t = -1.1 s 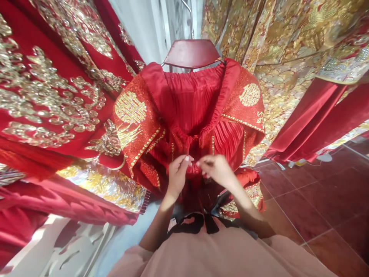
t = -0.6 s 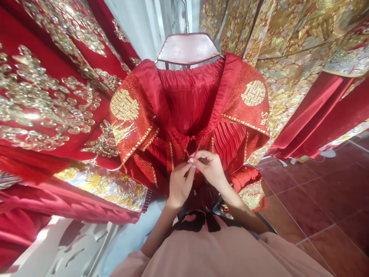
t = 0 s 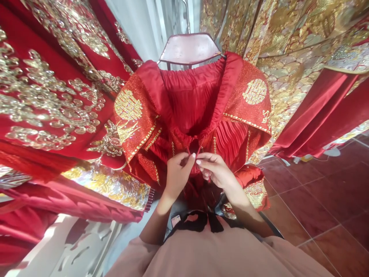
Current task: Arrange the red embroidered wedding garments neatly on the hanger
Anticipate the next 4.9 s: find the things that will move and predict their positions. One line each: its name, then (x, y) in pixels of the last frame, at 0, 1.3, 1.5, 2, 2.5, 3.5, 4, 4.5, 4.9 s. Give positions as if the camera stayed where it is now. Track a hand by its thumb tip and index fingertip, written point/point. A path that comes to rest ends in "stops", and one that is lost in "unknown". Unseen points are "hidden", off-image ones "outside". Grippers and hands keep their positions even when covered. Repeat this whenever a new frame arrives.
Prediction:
red pleated skirt with gold embroidery and drawstring: (193, 135) (194, 134) (194, 136) (193, 136) (193, 136) (197, 145) (196, 144) (192, 147) (195, 141)
left hand: (194, 155)/(190, 167) (195, 154)/(193, 165) (194, 155)/(191, 164) (117, 81)/(97, 84) (164, 110)/(170, 104) (183, 101)/(187, 93) (143, 97)/(151, 102) (156, 64)/(159, 67) (193, 92)/(195, 95)
right hand: (196, 162)/(195, 160) (201, 149)/(197, 146) (212, 144)/(210, 147) (293, 78)/(292, 86) (229, 106)/(224, 95) (205, 97)/(211, 92) (238, 88)/(232, 86) (205, 67)/(194, 73) (201, 87)/(187, 88)

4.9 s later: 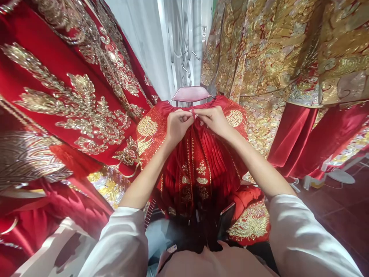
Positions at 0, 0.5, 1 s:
left hand: (193, 118)/(194, 121) (177, 122)/(180, 122) (181, 119)/(180, 122)
right hand: (198, 116)/(188, 116) (205, 118)/(203, 119) (204, 116)/(209, 118)

